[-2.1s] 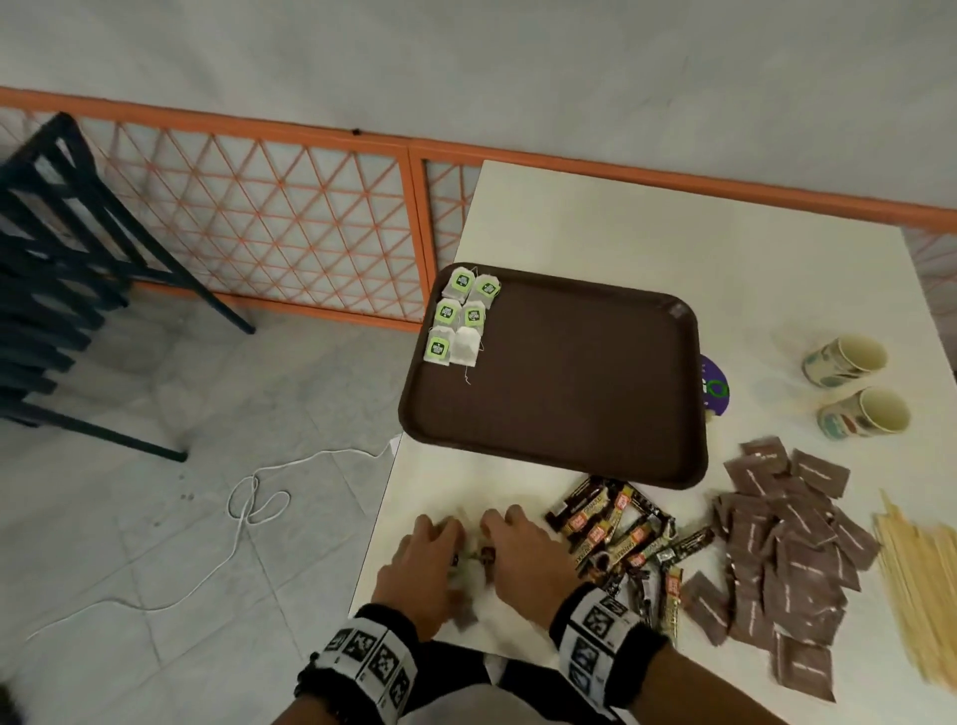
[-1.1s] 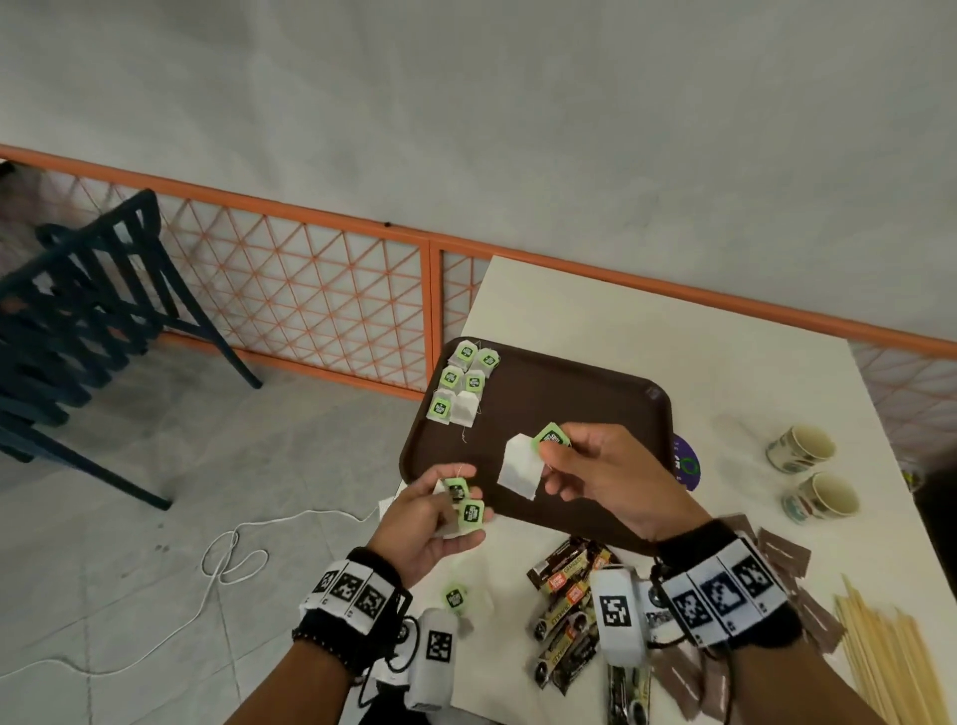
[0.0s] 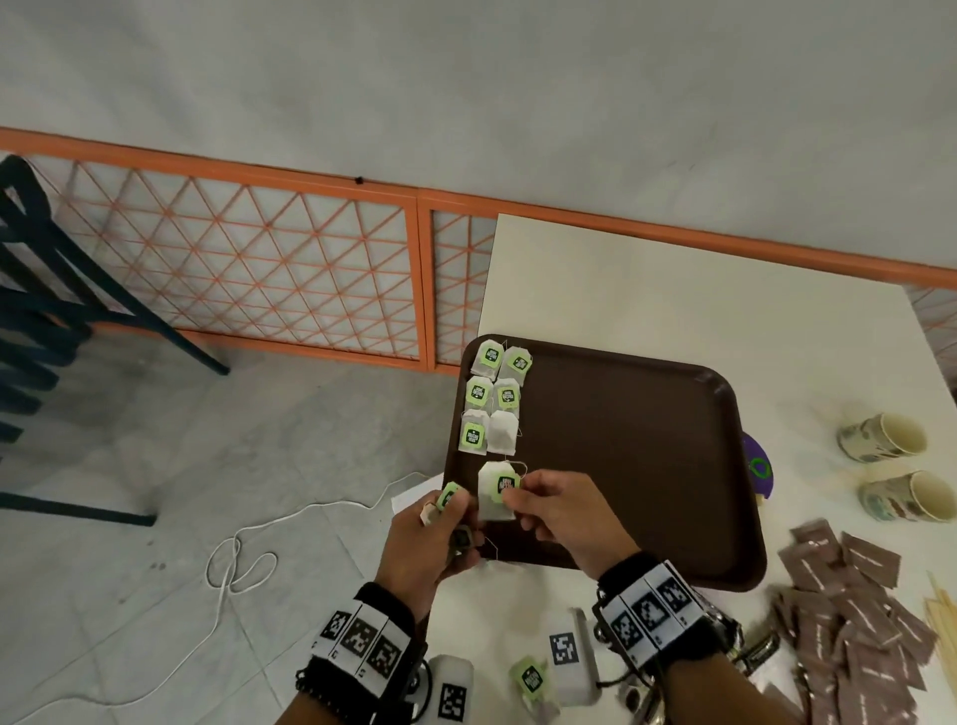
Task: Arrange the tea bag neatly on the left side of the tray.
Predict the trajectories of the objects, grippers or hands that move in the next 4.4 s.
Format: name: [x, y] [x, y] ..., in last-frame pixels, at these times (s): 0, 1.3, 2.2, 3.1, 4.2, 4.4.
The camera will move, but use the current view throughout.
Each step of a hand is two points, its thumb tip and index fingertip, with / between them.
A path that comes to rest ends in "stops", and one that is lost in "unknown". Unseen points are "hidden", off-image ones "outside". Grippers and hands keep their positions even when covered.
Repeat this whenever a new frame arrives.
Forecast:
white tea bag with green tag: [498, 489] [500, 460] [471, 470] stops
white tea bag with green tag: [446, 501] hidden [591, 593] [501, 466] stops
white tea bag with green tag: hidden hidden hidden hidden [566, 604] [583, 623]
left hand: [466, 491]/[477, 502] [535, 475]/[551, 516] [580, 586]/[574, 585] [416, 483]/[429, 479] [555, 534]/[616, 532] [563, 546]/[624, 541]
right hand: [505, 491]/[506, 495] [577, 605]/[562, 622] [593, 583]/[577, 570] [506, 467]/[508, 464] [586, 607]/[576, 582] [601, 633]/[608, 623]

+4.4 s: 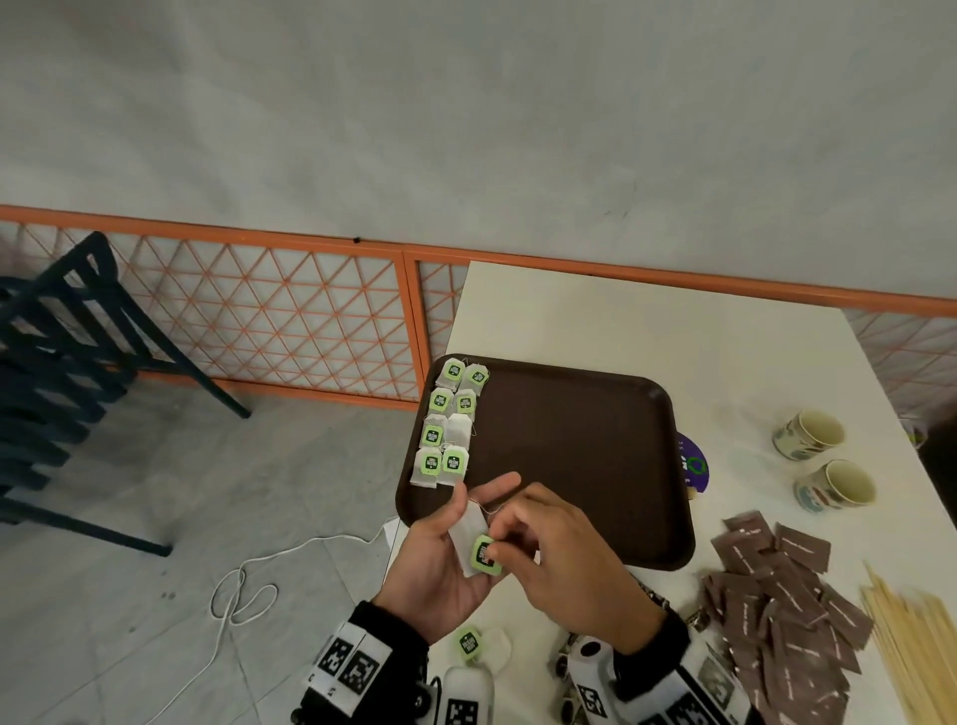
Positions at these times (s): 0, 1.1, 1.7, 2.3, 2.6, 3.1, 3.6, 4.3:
white tea bag with green tag: [477, 546] [422, 496] stops
white tea bag with green tag: [477, 644] [477, 644] [477, 644] [477, 641] [471, 634] [487, 578] [459, 601] [452, 493]
left hand: [462, 483]/[518, 485] [392, 500]/[395, 504] [405, 515]/[401, 524] [472, 643]/[466, 615] [470, 642]/[470, 634] [478, 586]/[476, 545] [458, 575]/[450, 574] [417, 496]/[437, 490]
right hand: [485, 547]/[492, 540] [430, 500]/[432, 501] [433, 491]/[452, 499] [475, 663]/[497, 622] [466, 660]/[490, 633] [497, 566]/[493, 529] [458, 569]/[453, 574] [457, 492]/[460, 495]

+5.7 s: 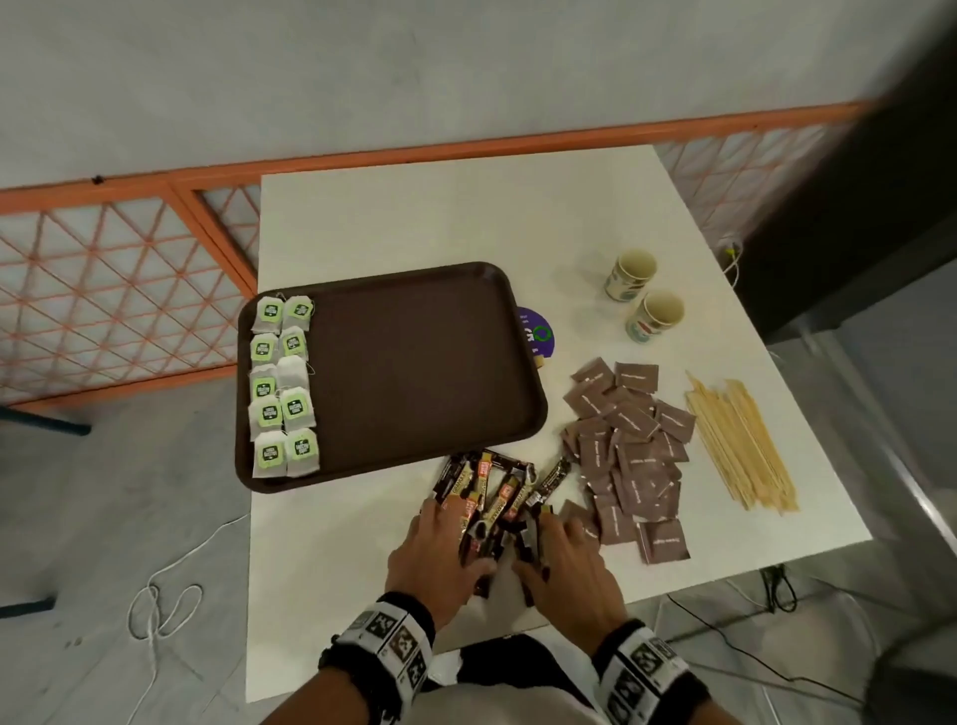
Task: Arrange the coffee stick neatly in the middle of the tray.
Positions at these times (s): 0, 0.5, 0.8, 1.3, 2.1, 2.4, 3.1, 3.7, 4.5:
gold and black coffee stick: hidden hidden hidden [555, 506] [435, 522] [411, 471] [350, 366] [364, 330] [345, 302]
gold and black coffee stick: hidden hidden hidden hidden [363, 459] [322, 461] [245, 392] [221, 395] [199, 354]
pile of black coffee sticks: [498, 505] [485, 494] [486, 493] [483, 489] [463, 484] stops
left hand: [494, 557]/[466, 510] [480, 556]/[454, 509] [475, 548]/[440, 506] [451, 533]/[426, 500] [383, 435]/[373, 467] [370, 443]/[347, 480] [279, 375]/[283, 398] [252, 370]/[266, 390] [223, 324]/[236, 360]
right hand: [515, 562]/[537, 518] [522, 560]/[513, 519] [513, 561]/[517, 524] [560, 518]/[555, 529] [439, 541]/[425, 552] [407, 479]/[388, 487] [353, 353]/[349, 368] [363, 327]/[360, 326] [282, 298]/[292, 302]

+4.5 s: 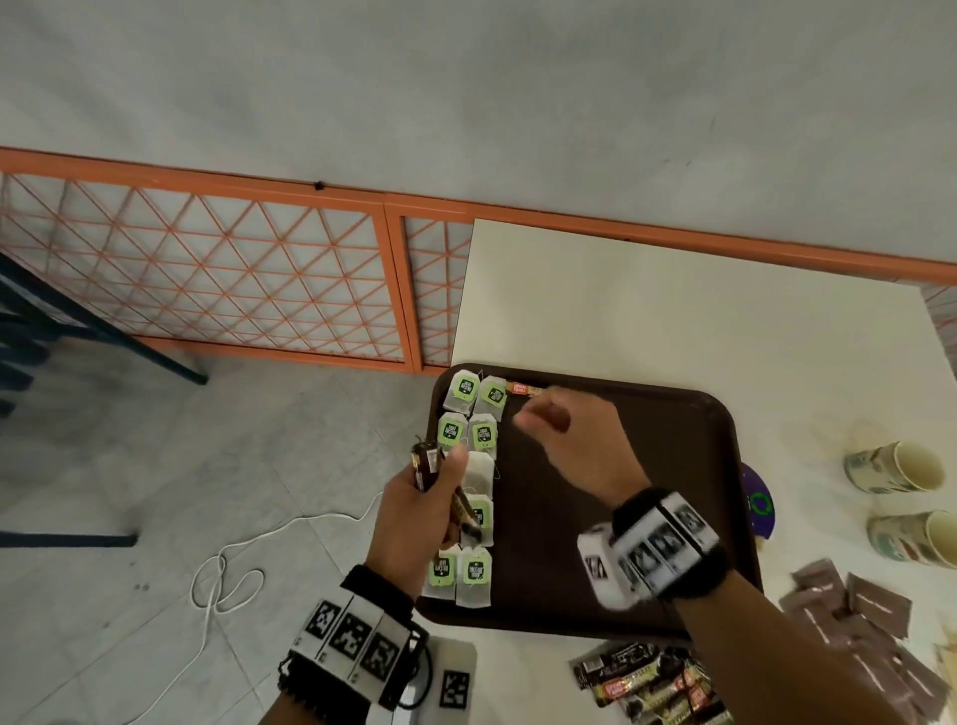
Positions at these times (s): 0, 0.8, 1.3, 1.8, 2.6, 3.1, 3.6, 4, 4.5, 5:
gold and black coffee stick: hidden [556, 451] [538, 433] [536, 404] stops
gold and black coffee stick: hidden hidden hidden hidden [558, 508] [558, 472] [539, 441] [528, 419] stops
gold and black coffee stick: hidden hidden hidden hidden hidden hidden hidden hidden [469, 516] [539, 510]
gold and black coffee stick: [431, 472] [454, 494] [428, 509] [424, 493] [441, 489] [450, 487] [437, 511] [398, 508] [457, 521] [457, 512]
left hand: [466, 446]/[464, 487] [498, 497]/[501, 524] [472, 511]/[466, 532] [452, 472]/[455, 531] [522, 467]/[550, 494] [502, 478]/[495, 503] [476, 491]/[476, 530] [420, 481]/[441, 522] [449, 467]/[486, 482] [497, 511]/[508, 521]
right hand: [518, 415]/[523, 418] [583, 458]/[572, 466] [551, 438]/[550, 433] [545, 409]/[547, 402] [593, 506]/[577, 511] [588, 465]/[587, 484] [560, 448]/[560, 447] [534, 426]/[529, 423] [480, 551]/[489, 529] [573, 514]/[573, 514]

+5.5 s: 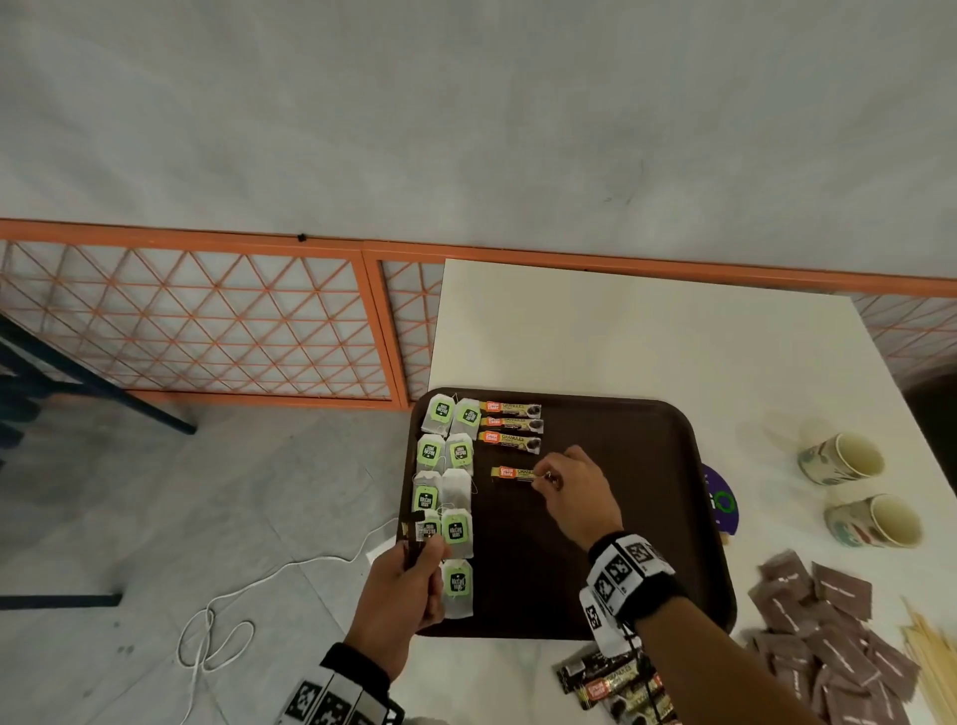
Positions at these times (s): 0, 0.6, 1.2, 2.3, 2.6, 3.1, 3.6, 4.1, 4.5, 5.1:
gold and black coffee stick: [519, 474] [501, 448] [507, 457] stops
gold and black coffee stick: [414, 543] [380, 534] [452, 540] [518, 502] [515, 505] [515, 505] [502, 490] [511, 482] stops
pile of black coffee sticks: [616, 685] [616, 685] [616, 685] [616, 685] [616, 685] [616, 685] [616, 685] [616, 685] [666, 699] [640, 699]
left hand: [441, 540]/[452, 561] [401, 531]/[416, 557] [435, 498]/[473, 489] [429, 555]/[435, 556] [415, 563]/[417, 567] [407, 575]/[407, 580] [425, 583]/[426, 585] [467, 606]/[466, 618] [650, 683]/[645, 652] outside/[629, 721]
right hand: [537, 481]/[535, 476] [521, 456]/[509, 450] [450, 565]/[450, 575] [541, 500]/[547, 505] [527, 435]/[520, 432] [509, 435]/[501, 413] [512, 490]/[501, 487] [570, 525]/[556, 524] [720, 703]/[712, 684] outside/[677, 710]

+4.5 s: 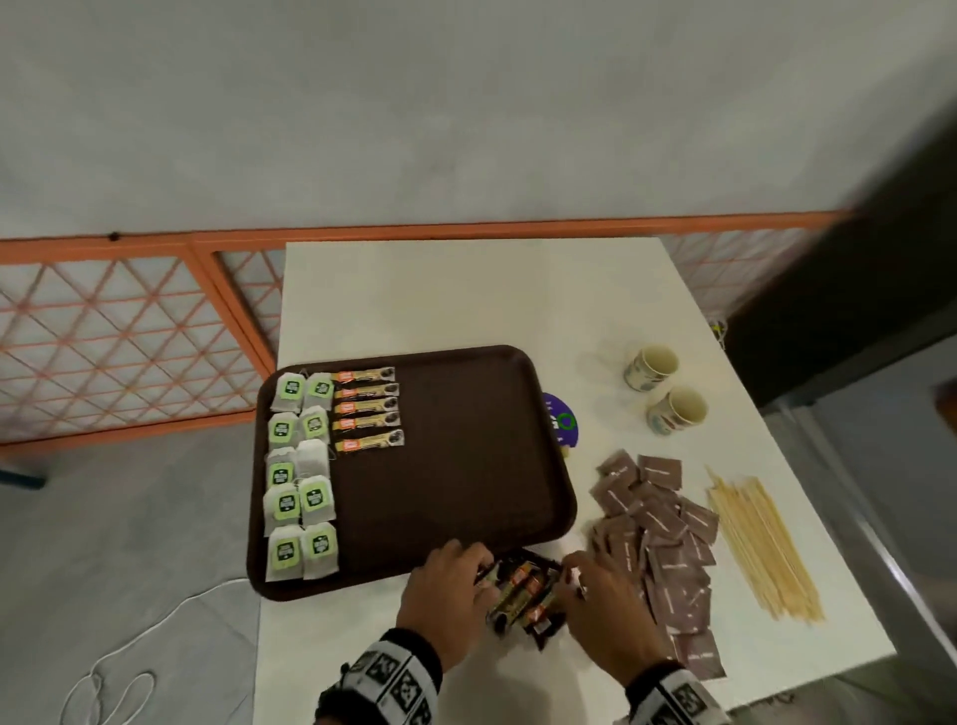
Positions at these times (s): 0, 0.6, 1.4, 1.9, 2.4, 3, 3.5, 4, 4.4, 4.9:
gold and black coffee stick: hidden hidden [523, 602] [530, 570] [468, 555] [355, 530] [295, 506] [400, 451] [394, 460] [344, 458]
bunch of gold and black coffee sticks: hidden hidden [456, 629] [441, 579] [434, 523] [330, 536] [275, 529] [270, 546] [269, 547] [259, 557]
pile of black coffee sticks: [523, 593] [507, 601] [496, 614] [469, 627] stops
left hand: [496, 579]/[495, 556] [500, 683]/[494, 622] [476, 623]/[470, 614] [437, 623]/[447, 612] [477, 530]/[457, 544] [348, 525]/[357, 536] [286, 517]/[303, 515] [283, 539]/[285, 560] [284, 540]/[279, 561] [274, 545]/[264, 567]
right hand: [561, 581]/[557, 569] [559, 641]/[533, 600] [520, 603]/[512, 588] [542, 585]/[542, 576] [461, 579]/[455, 590] [364, 535]/[382, 560] [340, 478]/[344, 488] [395, 464]/[431, 453] [420, 467]/[424, 458] [364, 441]/[357, 438]

